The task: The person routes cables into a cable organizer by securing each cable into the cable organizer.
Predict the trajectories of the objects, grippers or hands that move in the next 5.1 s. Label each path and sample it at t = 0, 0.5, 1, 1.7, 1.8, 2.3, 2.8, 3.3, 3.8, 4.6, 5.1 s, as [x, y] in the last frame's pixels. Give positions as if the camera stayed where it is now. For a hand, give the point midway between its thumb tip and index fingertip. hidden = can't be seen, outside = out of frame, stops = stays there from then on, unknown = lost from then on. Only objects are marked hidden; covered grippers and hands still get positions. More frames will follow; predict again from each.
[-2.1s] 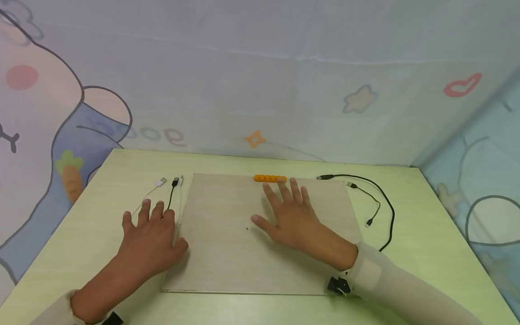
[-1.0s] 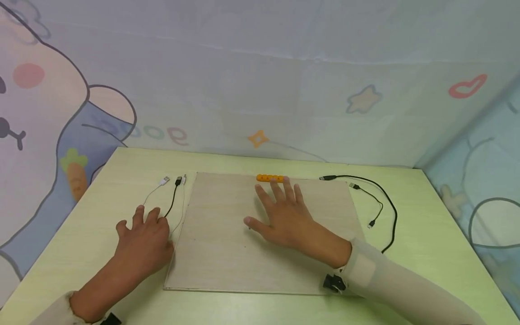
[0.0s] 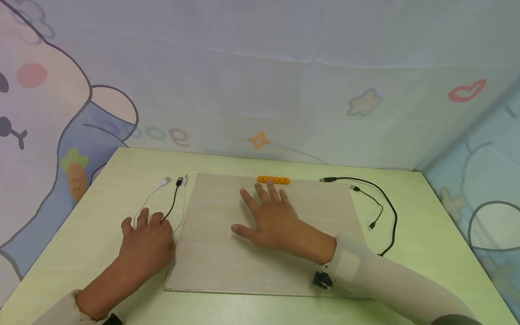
right hand: [237, 205] [232, 206] [228, 207] [219, 203] [219, 203] [216, 202] [210, 198] [204, 191] [196, 189] [192, 185] [193, 184]

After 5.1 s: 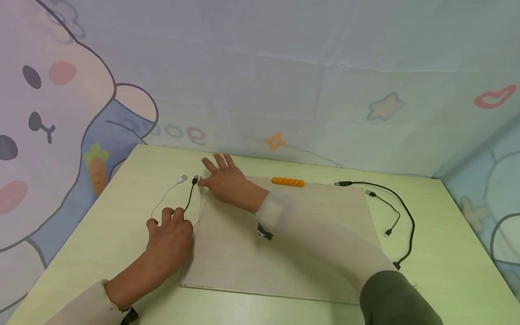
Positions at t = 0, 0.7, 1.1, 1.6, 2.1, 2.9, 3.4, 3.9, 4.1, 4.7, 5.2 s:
short white USB cable: [201, 206] [200, 207] [201, 207] [202, 206] [201, 205] [201, 207] [204, 209] [213, 210] [216, 210] [228, 208] [235, 207]
left hand: [188, 233] [188, 232] [187, 233] [189, 232] [188, 233] [190, 235] [195, 238] [208, 241] [211, 242] [225, 240] [231, 238]
right hand: [208, 183] [206, 180] [204, 181] [206, 180] [206, 179] [213, 178] [216, 180] [220, 182] [223, 182] [234, 180] [242, 179]

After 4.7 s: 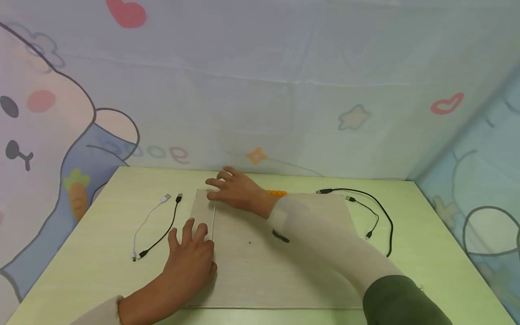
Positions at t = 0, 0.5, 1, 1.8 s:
short white USB cable: [214, 222] [220, 221] [228, 219] [238, 214]
left hand: [210, 255] [216, 252] [224, 249] [232, 243]
right hand: [218, 193] [226, 192] [233, 190] [243, 185]

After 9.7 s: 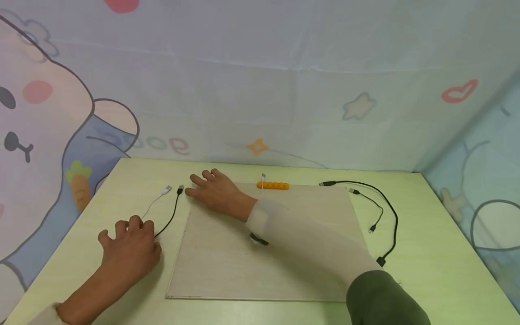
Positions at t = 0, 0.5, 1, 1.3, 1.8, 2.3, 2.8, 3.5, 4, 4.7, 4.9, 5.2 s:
short black USB cable: [170, 222] [170, 222] [169, 224] [172, 225] [171, 224] [170, 220] [179, 222] [195, 222] [203, 221] [210, 220] [212, 220] [216, 218]
left hand: [156, 238] [147, 242] [148, 242] [150, 242] [147, 245] [156, 248] [166, 252] [182, 251] [192, 247] [202, 249] [205, 249] [209, 247]
right hand: [198, 191] [189, 189] [191, 192] [188, 193] [190, 194] [193, 188] [196, 188] [204, 187] [211, 186] [217, 187] [219, 187] [222, 185]

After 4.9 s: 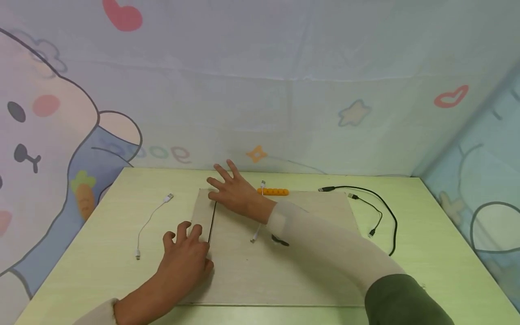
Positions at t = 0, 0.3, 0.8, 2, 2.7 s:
short black USB cable: [212, 223] [215, 221] [222, 219] [237, 215] [246, 210]
left hand: [206, 255] [210, 253] [216, 251] [230, 245] [239, 240]
right hand: [220, 193] [222, 192] [229, 191] [244, 186] [252, 183]

